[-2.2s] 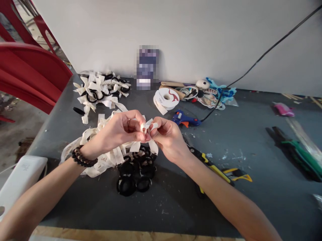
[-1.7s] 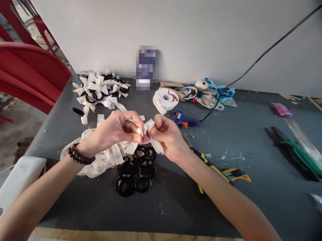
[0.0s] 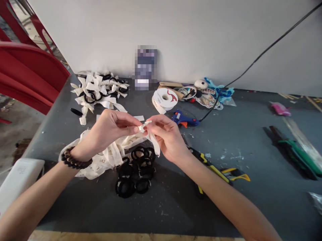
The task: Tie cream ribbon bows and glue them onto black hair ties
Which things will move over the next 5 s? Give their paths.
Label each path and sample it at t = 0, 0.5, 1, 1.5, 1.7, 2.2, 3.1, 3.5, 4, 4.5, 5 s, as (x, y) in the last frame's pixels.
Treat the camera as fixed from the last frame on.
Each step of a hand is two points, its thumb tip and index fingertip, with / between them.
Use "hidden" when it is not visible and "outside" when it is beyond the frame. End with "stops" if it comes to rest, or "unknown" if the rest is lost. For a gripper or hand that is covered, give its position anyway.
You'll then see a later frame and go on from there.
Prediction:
cream ribbon bow: (144, 128) (141, 130) (140, 134) (143, 134) (143, 134) (141, 130) (140, 129) (139, 128) (137, 129) (138, 130) (141, 127)
left hand: (144, 131)/(142, 127) (144, 137)/(142, 125) (142, 138)/(137, 134) (144, 138)/(138, 137) (145, 139)/(140, 140) (145, 134)/(140, 132) (144, 134)/(139, 136) (142, 132)/(135, 133) (142, 133)/(138, 130) (140, 128)/(139, 132) (141, 126)/(138, 129)
right hand: (146, 126)/(149, 124) (142, 131)/(147, 126) (136, 138)/(137, 134) (143, 129)/(145, 132) (143, 128)/(144, 133) (141, 130)/(141, 131) (141, 133)/(141, 138) (141, 132)/(141, 132) (142, 137)/(134, 133) (142, 135)/(137, 138) (145, 127)/(146, 129)

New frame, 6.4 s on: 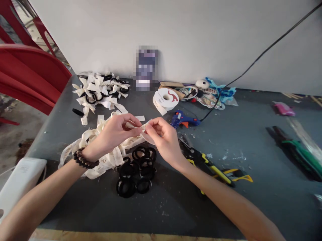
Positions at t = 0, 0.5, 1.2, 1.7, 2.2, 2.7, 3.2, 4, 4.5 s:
cream ribbon bow: (143, 129) (140, 130) (142, 137) (143, 130) (142, 133) (143, 134) (142, 133) (146, 136) (145, 137)
left hand: (145, 130)/(142, 127) (140, 139)/(138, 130) (148, 147)/(139, 137) (145, 137)/(142, 136) (145, 136)/(143, 137) (144, 136)/(140, 138) (143, 133)/(140, 136) (143, 139)/(145, 134) (142, 138)/(144, 136)
right hand: (145, 126)/(148, 129) (142, 130)/(141, 124) (140, 131)/(141, 135) (145, 133)/(147, 129) (146, 133)/(146, 131) (147, 132)/(152, 129) (144, 135)/(143, 133) (146, 137)/(147, 142) (147, 139)/(148, 144)

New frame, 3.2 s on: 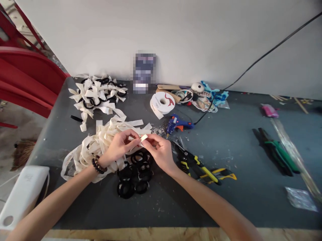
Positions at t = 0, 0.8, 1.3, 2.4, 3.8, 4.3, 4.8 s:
cream ribbon bow: (142, 139) (145, 142) (144, 142) (144, 143) (145, 146) (146, 148) (145, 145)
left hand: (142, 140)/(140, 141) (142, 144)/(144, 140) (142, 144)/(144, 142) (143, 145)/(140, 142) (144, 149)/(142, 140) (144, 150)/(145, 147) (142, 145)/(143, 145)
right hand: (143, 141)/(142, 138) (145, 143)/(146, 147) (146, 144)/(147, 149) (147, 144)/(147, 149) (146, 144)/(145, 146) stops

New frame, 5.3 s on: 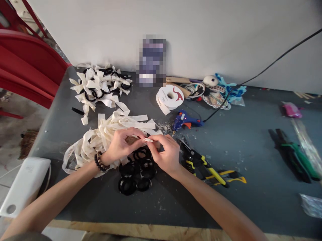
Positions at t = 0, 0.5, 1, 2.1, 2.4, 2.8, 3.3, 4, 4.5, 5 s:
left hand: (146, 140)/(144, 139) (147, 140)/(143, 141) (144, 137)/(145, 132) (145, 139)/(142, 124) (146, 139)/(144, 128) (145, 138)/(146, 131) (145, 137)/(142, 127) (144, 138)/(142, 127) (145, 140)/(143, 121) (145, 143)/(143, 124)
right hand: (149, 140)/(148, 142) (147, 141)/(145, 144) (147, 139)/(148, 134) (146, 141)/(149, 131) (147, 141)/(149, 132) (147, 140)/(148, 131) (147, 141)/(146, 140) (146, 140)/(146, 142) stops

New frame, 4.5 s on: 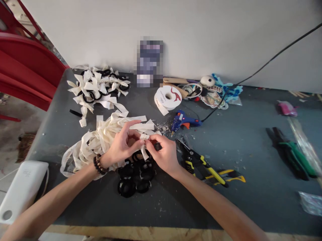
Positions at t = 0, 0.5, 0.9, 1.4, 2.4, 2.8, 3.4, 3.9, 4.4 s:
left hand: (144, 141)/(141, 123) (144, 144)/(142, 126) (144, 145)/(145, 126) (142, 143)/(141, 124) (143, 144)/(142, 123) (145, 146)/(140, 123) (145, 142)/(138, 117) (145, 146)/(142, 118) (141, 137)/(138, 127)
right hand: (146, 141)/(146, 143) (147, 141)/(146, 144) (148, 139)/(148, 141) (147, 140)/(144, 140) (149, 140)/(146, 141) (149, 140)/(146, 141) (149, 138)/(148, 133) (147, 141)/(146, 143) (162, 134)/(152, 141)

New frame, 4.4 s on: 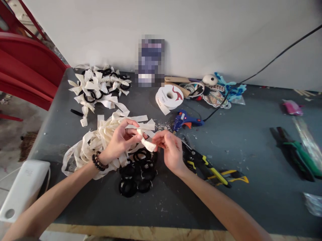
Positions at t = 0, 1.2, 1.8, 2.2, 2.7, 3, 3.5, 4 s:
left hand: (143, 136)/(139, 127) (144, 140)/(147, 139) (144, 141)/(144, 142) (145, 142)/(137, 143) (147, 146)/(140, 138) (147, 146)/(142, 133) (147, 144)/(146, 132) (144, 141)/(143, 128)
right hand: (164, 134)/(154, 141) (152, 140)/(145, 136) (149, 142)/(149, 145) (151, 141)/(150, 144) (151, 141)/(151, 144) (148, 142)/(150, 148) (150, 140)/(149, 143) (153, 139)/(148, 139)

